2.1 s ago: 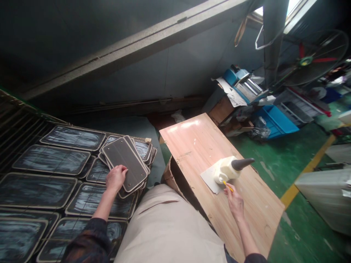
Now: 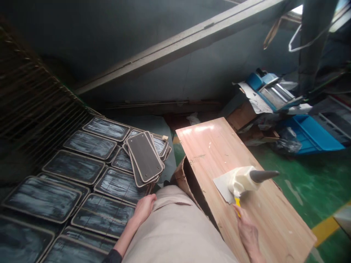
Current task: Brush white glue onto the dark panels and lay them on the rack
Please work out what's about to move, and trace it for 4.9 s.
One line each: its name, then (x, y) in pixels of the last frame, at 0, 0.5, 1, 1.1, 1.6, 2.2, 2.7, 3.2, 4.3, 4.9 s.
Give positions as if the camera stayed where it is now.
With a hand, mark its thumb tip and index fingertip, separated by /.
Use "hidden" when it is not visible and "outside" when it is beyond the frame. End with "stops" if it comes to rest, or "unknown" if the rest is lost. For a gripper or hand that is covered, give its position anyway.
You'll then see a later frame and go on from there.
yellow-handled glue brush: (237, 202) (205, 183) (166, 160) (158, 156) (139, 135) (138, 135) (145, 152) (143, 162) (141, 169) (136, 137)
left hand: (153, 201)/(156, 202) (148, 187)/(146, 191) (144, 178)/(143, 183) stops

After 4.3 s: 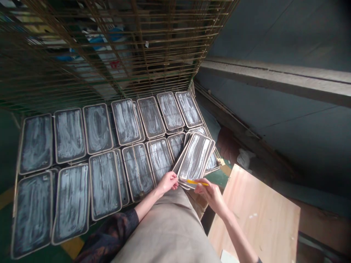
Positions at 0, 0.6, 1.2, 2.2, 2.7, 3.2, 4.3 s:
yellow-handled glue brush: (193, 182) (211, 147) (206, 149) (191, 190) (207, 163) (202, 198) (232, 185)
dark panel with beige rim: (194, 160) (194, 161) (194, 159) (195, 160) (196, 160) (197, 161) (204, 154)
left hand: (180, 178)/(177, 180) (181, 178)/(177, 180) (180, 178)/(177, 179) (180, 178)/(177, 180) (180, 178)/(178, 179) (182, 178)/(179, 179) (188, 164)/(193, 152)
right hand: (201, 183)/(196, 181) (215, 152)/(212, 149) (207, 155)/(205, 151) (198, 196)/(194, 191) (212, 172)/(209, 167) (206, 207)/(203, 200) (237, 194)/(235, 187)

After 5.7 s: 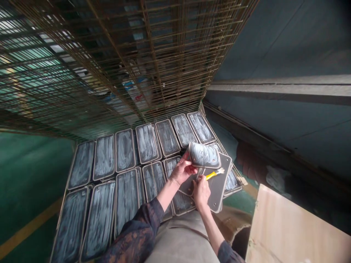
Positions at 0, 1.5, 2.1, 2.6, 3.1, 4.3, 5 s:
yellow-handled glue brush: (212, 175) (244, 198) (244, 202) (240, 200) hidden (254, 187) (253, 182)
dark panel with beige rim: (203, 155) (167, 137) stops
dark panel with beige rim: (211, 186) (210, 183) (211, 181) (207, 180) (211, 179) (210, 181) (209, 181)
left hand: (191, 162)/(192, 150) (164, 152)/(160, 150) (200, 203)/(194, 205) (198, 203)/(195, 205) (203, 198)/(197, 200) (227, 156)/(226, 157) (227, 153)/(227, 153)
right hand: (196, 181)/(198, 178) (222, 195)/(227, 195) (225, 197)/(228, 198) (221, 198)/(224, 197) unknown

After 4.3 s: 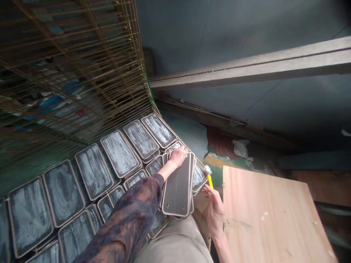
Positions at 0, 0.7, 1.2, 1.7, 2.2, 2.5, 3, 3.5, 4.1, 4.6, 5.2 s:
yellow-handled glue brush: (210, 179) (209, 174) (209, 177) (196, 197) (184, 222) (184, 232) (183, 234) (187, 214) (189, 168) (184, 191) (179, 209)
left hand: (187, 153)/(186, 154) (186, 150)/(186, 150) (166, 176)/(168, 175) (157, 223)/(157, 228) (153, 251)/(153, 250) (151, 255)/(154, 252) (154, 254)/(156, 251) (159, 233)/(157, 236) (165, 208)/(162, 215) (165, 210)/(163, 216) (166, 210)/(162, 213)
right hand: (210, 196)/(207, 187) (208, 190)/(205, 183) (211, 192)/(207, 185) (199, 214)/(196, 203) (188, 246)/(186, 230) (189, 261)/(187, 241) (187, 260)/(184, 241) (194, 231)/(193, 216) (192, 176)/(189, 168) (187, 200)/(183, 193) (186, 209)/(182, 206)

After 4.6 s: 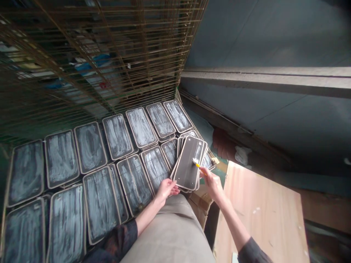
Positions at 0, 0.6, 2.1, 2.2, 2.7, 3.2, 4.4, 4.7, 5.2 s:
yellow-handled glue brush: (200, 167) (195, 178) (196, 166) (192, 173) (199, 143) (196, 163) (210, 166) (209, 173) (196, 185)
right hand: (202, 173)/(199, 168) (202, 178)/(197, 177) (204, 163)/(200, 164) (201, 165)/(198, 167) (208, 142)/(205, 143) (205, 162)/(201, 163) (218, 167)/(214, 167) (219, 173)/(214, 174) (205, 187)/(201, 186)

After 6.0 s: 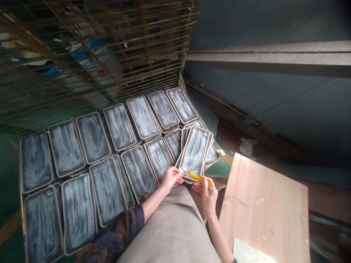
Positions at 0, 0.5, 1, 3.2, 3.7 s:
yellow-handled glue brush: (196, 177) (214, 153) (223, 141) hidden hidden
dark panel with beige rim: (194, 153) (196, 153) (196, 154) (166, 107) (165, 108)
left hand: (183, 173)/(179, 173) (186, 173)/(181, 173) (186, 172)/(182, 171) (170, 121)/(165, 121) (170, 126)/(167, 128)
right hand: (207, 181)/(203, 179) (222, 157)/(219, 155) (231, 145)/(227, 144) unknown

